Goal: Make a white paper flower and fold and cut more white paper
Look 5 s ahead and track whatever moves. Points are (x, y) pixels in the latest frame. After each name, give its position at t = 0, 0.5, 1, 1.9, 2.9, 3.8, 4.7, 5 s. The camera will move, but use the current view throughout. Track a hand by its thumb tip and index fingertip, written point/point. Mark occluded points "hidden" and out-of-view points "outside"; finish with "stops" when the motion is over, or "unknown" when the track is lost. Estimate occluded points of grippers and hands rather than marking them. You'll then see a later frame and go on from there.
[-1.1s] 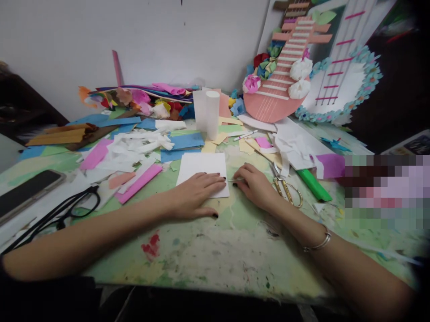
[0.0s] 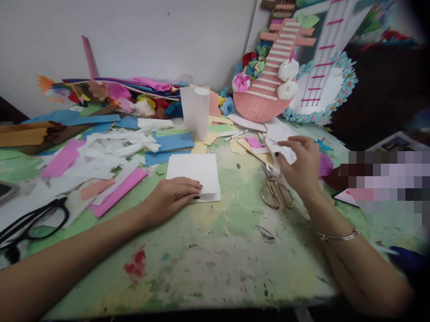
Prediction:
white tissue paper sheet: (195, 174) (194, 175) (206, 179) (205, 179) (205, 179) (200, 178) stops
left hand: (196, 194)/(202, 195) (204, 198)/(210, 198) (196, 203)/(193, 206) (189, 199)/(182, 203) (188, 200)/(185, 196) (194, 209)/(208, 201) (175, 214)/(168, 224) (169, 214)/(161, 224)
right hand: (281, 154)/(279, 144) (224, 192)/(217, 196) (236, 195)/(232, 197) (234, 190)/(238, 195) (233, 191)/(238, 194) (223, 200)/(220, 203) (246, 195)/(238, 206) (248, 195)/(235, 203)

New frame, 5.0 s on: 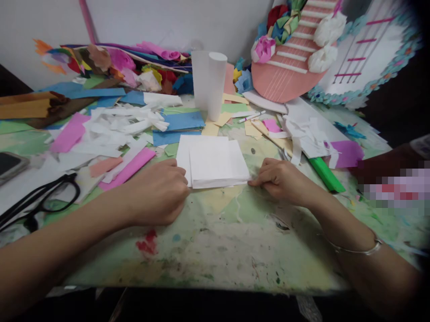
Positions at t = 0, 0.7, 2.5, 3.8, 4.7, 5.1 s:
gold-handled scissors: (284, 156) (284, 156) (284, 156) (284, 173) (291, 169) (297, 166)
white tissue paper sheet: (217, 163) (216, 163) (229, 185) (214, 135) (218, 126) (226, 135)
left hand: (181, 197)/(173, 206) (204, 189)/(211, 185) (221, 248)/(213, 216) (217, 93)/(214, 95) (213, 80)/(212, 86) (219, 94)/(215, 97)
right hand: (265, 182)/(249, 190) (244, 183)/(234, 178) (275, 153)/(269, 160) (296, 183)/(287, 168) (332, 173)/(265, 167) (351, 164)/(272, 163)

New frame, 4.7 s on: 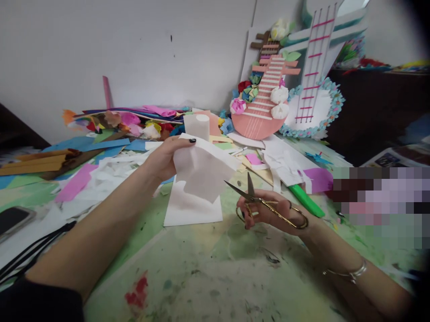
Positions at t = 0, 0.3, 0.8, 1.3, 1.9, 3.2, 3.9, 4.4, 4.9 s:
gold-handled scissors: (262, 202) (267, 199) (269, 201) (264, 211) (263, 217) (263, 211) (266, 204) (274, 204) (275, 205)
white tissue paper sheet: (202, 171) (207, 179) (213, 189) (215, 196) (225, 211) (211, 194) (214, 186) (217, 185) (218, 187)
left hand: (196, 142)/(196, 144) (200, 152)/(198, 152) (202, 171)/(197, 167) (215, 178)/(223, 162) (233, 202)/(234, 206) (212, 198)/(220, 179) (200, 167)/(202, 168) (198, 166)/(195, 162) (202, 164)/(200, 162)
right hand: (281, 206)/(241, 203) (292, 199)/(245, 198) (290, 210)/(248, 200) (279, 229)/(245, 209) (279, 241)/(243, 215) (257, 222)/(249, 209) (266, 221)/(254, 200) (289, 222)/(257, 202) (293, 222)/(260, 203)

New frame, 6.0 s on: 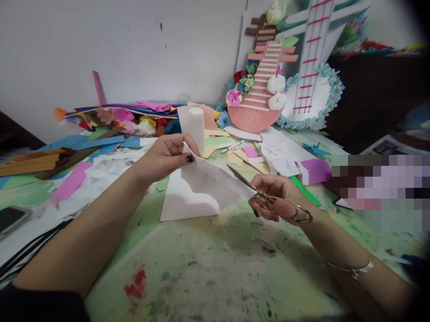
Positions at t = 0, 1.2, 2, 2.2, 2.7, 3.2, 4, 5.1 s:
gold-handled scissors: (267, 199) (263, 199) (261, 199) (262, 199) (260, 201) (260, 203) (260, 201) (255, 202)
white tissue paper sheet: (214, 181) (210, 179) (215, 185) (216, 185) (219, 188) (221, 193) (218, 194) (214, 199)
left hand: (196, 159)/(194, 157) (194, 156)/(191, 155) (205, 165)/(204, 164) (209, 169)/(209, 167) (220, 181)/(218, 166) (222, 186)/(219, 174) (221, 187)/(218, 180) (224, 192)/(220, 189)
right hand: (283, 213)/(255, 196) (272, 218)/(256, 205) (277, 218)/(254, 203) (279, 217)/(251, 202) (274, 223)/(250, 199) (281, 221)/(248, 202) (267, 226)/(250, 204) (268, 222)/(248, 204)

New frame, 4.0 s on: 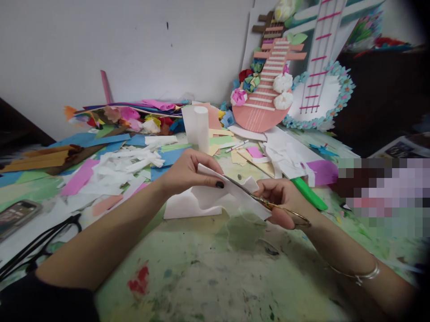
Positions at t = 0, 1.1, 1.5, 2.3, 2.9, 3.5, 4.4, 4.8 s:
gold-handled scissors: (265, 202) (257, 203) (259, 199) (257, 200) (256, 202) (254, 204) (253, 206) (250, 206)
white tissue paper sheet: (222, 194) (218, 199) (217, 197) (217, 200) (217, 201) (216, 203) (217, 206) (218, 208)
left hand: (225, 186)/(222, 180) (228, 192)/(224, 188) (228, 188)/(224, 181) (232, 193)/(232, 189) (230, 195)/(235, 188) (229, 198)/(232, 194) (232, 204)/(234, 198) (233, 205)/(235, 201)
right hand: (272, 227)/(254, 205) (274, 224)/(252, 204) (282, 219)/(257, 205) (276, 218)/(252, 201) (277, 222)/(250, 204) (268, 224)/(249, 206) (272, 224)/(250, 208) (266, 226)/(250, 209)

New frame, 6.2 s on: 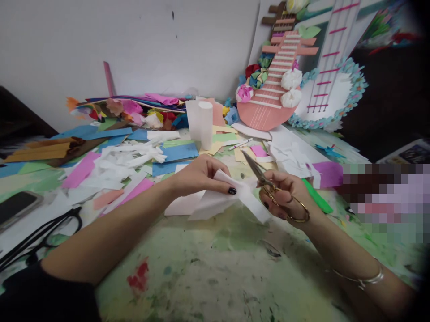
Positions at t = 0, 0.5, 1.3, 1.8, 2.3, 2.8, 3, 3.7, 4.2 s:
gold-handled scissors: (270, 187) (268, 175) stops
white tissue paper sheet: (219, 199) (191, 194) (206, 184) (208, 183) (210, 179) (213, 193) (214, 193) (219, 190) (216, 188)
white paper strip offcut: (256, 207) (223, 181) (224, 172) (277, 156) stops
left hand: (235, 193)/(229, 189) (206, 163)/(199, 172) (207, 173)/(207, 171) (205, 176)/(206, 170) (209, 171)/(211, 169) (214, 174)/(215, 173) (209, 160)/(209, 153) (210, 211)/(211, 214) (202, 209)/(198, 215)
right hand: (276, 196)/(260, 186) (263, 176)/(266, 171) (230, 203)/(223, 183) (267, 166)/(274, 154) (249, 182)/(248, 162) (245, 188)/(243, 164) (244, 198)/(234, 192) (243, 205)/(234, 201) (241, 200)/(243, 203)

